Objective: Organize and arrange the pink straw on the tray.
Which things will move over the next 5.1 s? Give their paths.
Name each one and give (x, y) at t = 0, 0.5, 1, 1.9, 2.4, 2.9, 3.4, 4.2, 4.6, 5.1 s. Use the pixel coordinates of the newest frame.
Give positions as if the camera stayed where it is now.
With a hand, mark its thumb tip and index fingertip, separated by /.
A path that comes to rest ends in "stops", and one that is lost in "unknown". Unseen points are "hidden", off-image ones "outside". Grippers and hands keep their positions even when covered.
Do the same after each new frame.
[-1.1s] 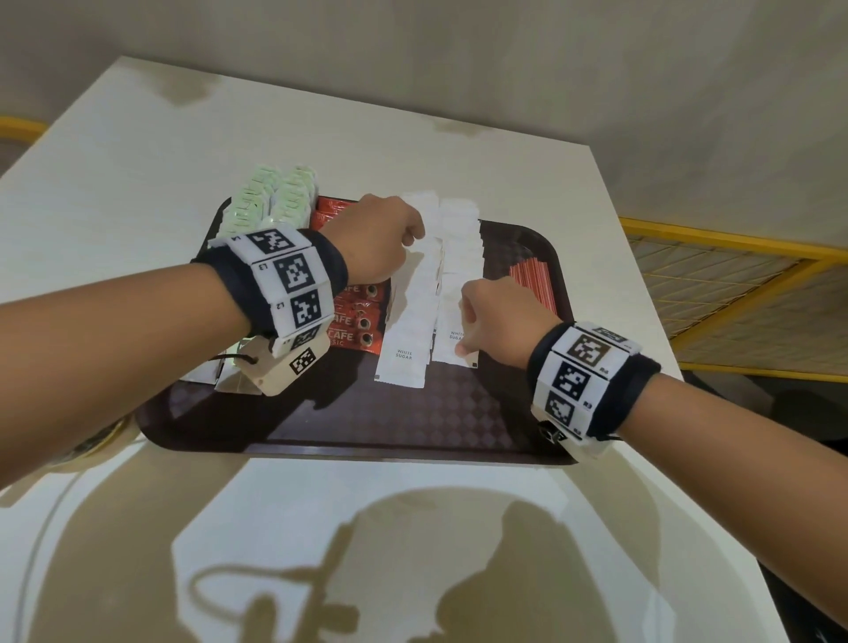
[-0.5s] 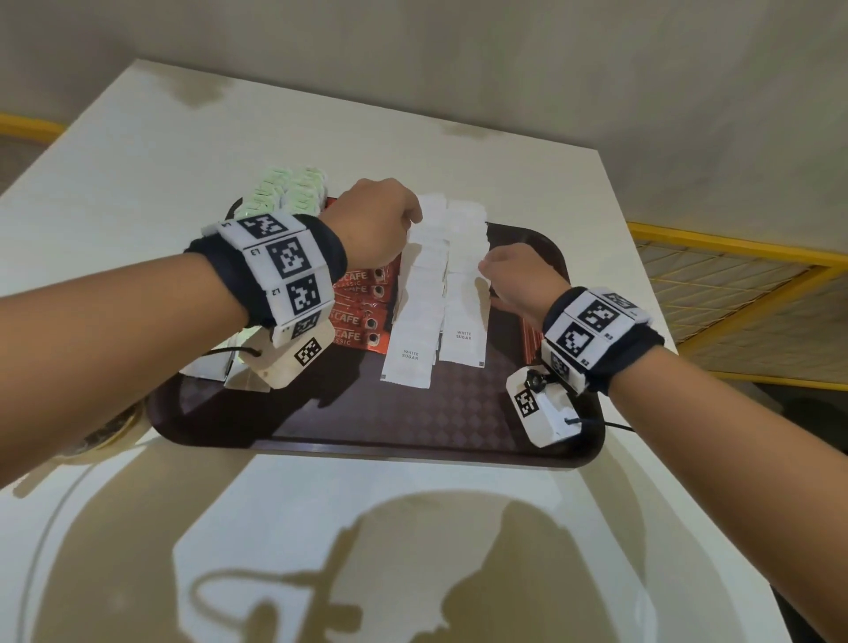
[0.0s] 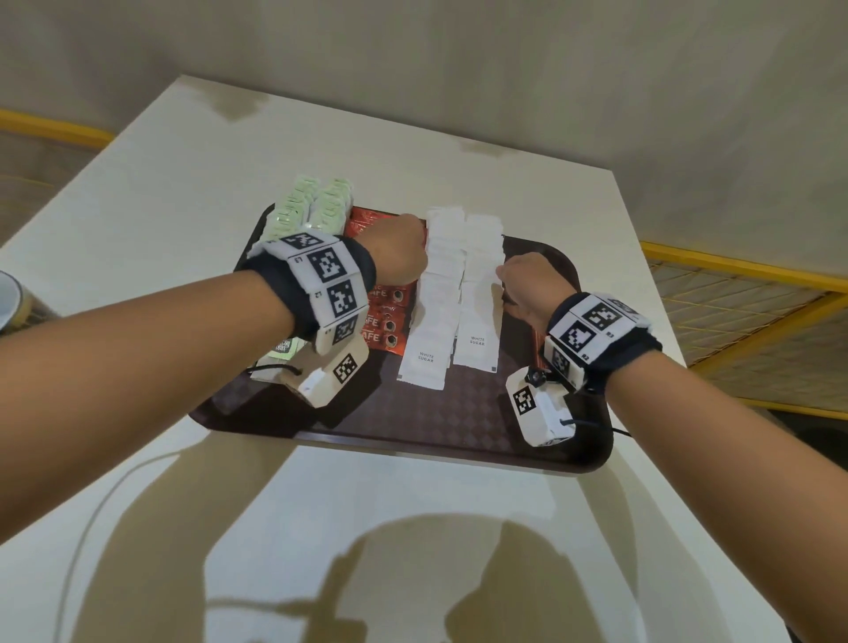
left hand: (402, 253)/(414, 267) (410, 255)/(418, 257) (267, 230)/(296, 219) (304, 469)/(325, 414) (311, 467)/(326, 412) (311, 478)/(328, 421) (307, 474)/(333, 407) (296, 471)/(326, 421) (299, 470)/(326, 421) (245, 428)/(274, 420)
right hand: (502, 272)/(496, 275) (505, 268)/(504, 265) (433, 270)/(436, 260) (388, 288)/(387, 276) (384, 294)/(382, 281) (391, 286)/(380, 284) (278, 360)/(283, 329) (266, 328)/(255, 285) (262, 341)/(258, 336) (494, 493)/(495, 453)

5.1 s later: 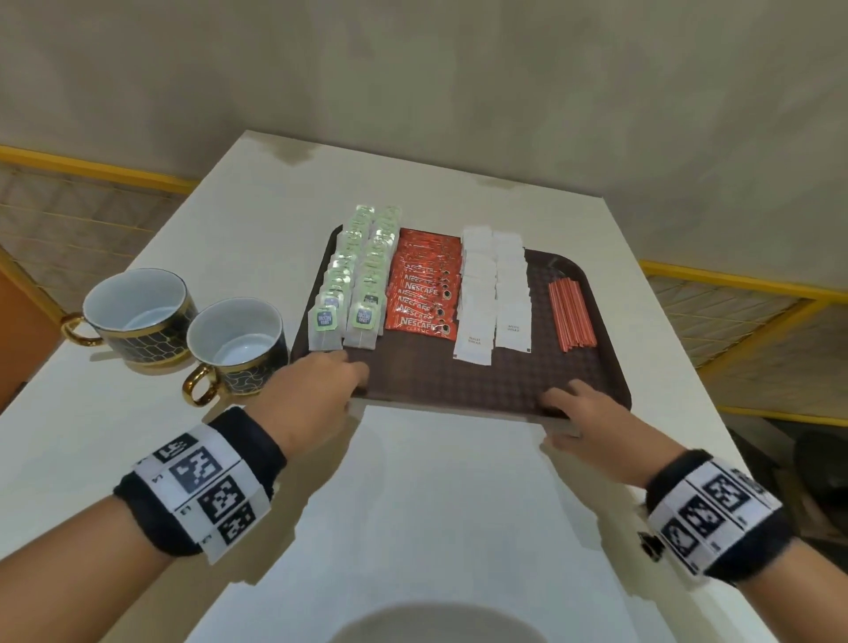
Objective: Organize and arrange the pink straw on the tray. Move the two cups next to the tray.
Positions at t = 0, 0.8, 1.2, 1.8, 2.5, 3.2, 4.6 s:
brown plastic tray: (460, 320) (516, 299) (510, 298) (500, 299) (507, 303) stops
larger black and gold cup: (142, 318) (142, 318) (142, 318) (142, 318) (142, 318) (142, 318) (264, 225)
smaller black and gold cup: (238, 346) (238, 346) (238, 346) (238, 346) (238, 346) (238, 346) (340, 239)
left hand: (347, 389)/(366, 385) (416, 358)/(420, 360) (408, 366)/(411, 366) (408, 366)/(411, 364) (419, 365)/(419, 369) (66, 366)/outside (267, 240)/(284, 266)
right hand: (543, 440)/(539, 412) (597, 389)/(596, 397) (509, 331)/(504, 307) (538, 333)/(533, 315) (626, 384)/(605, 381) (202, 492)/(200, 410) (337, 257)/(323, 273)

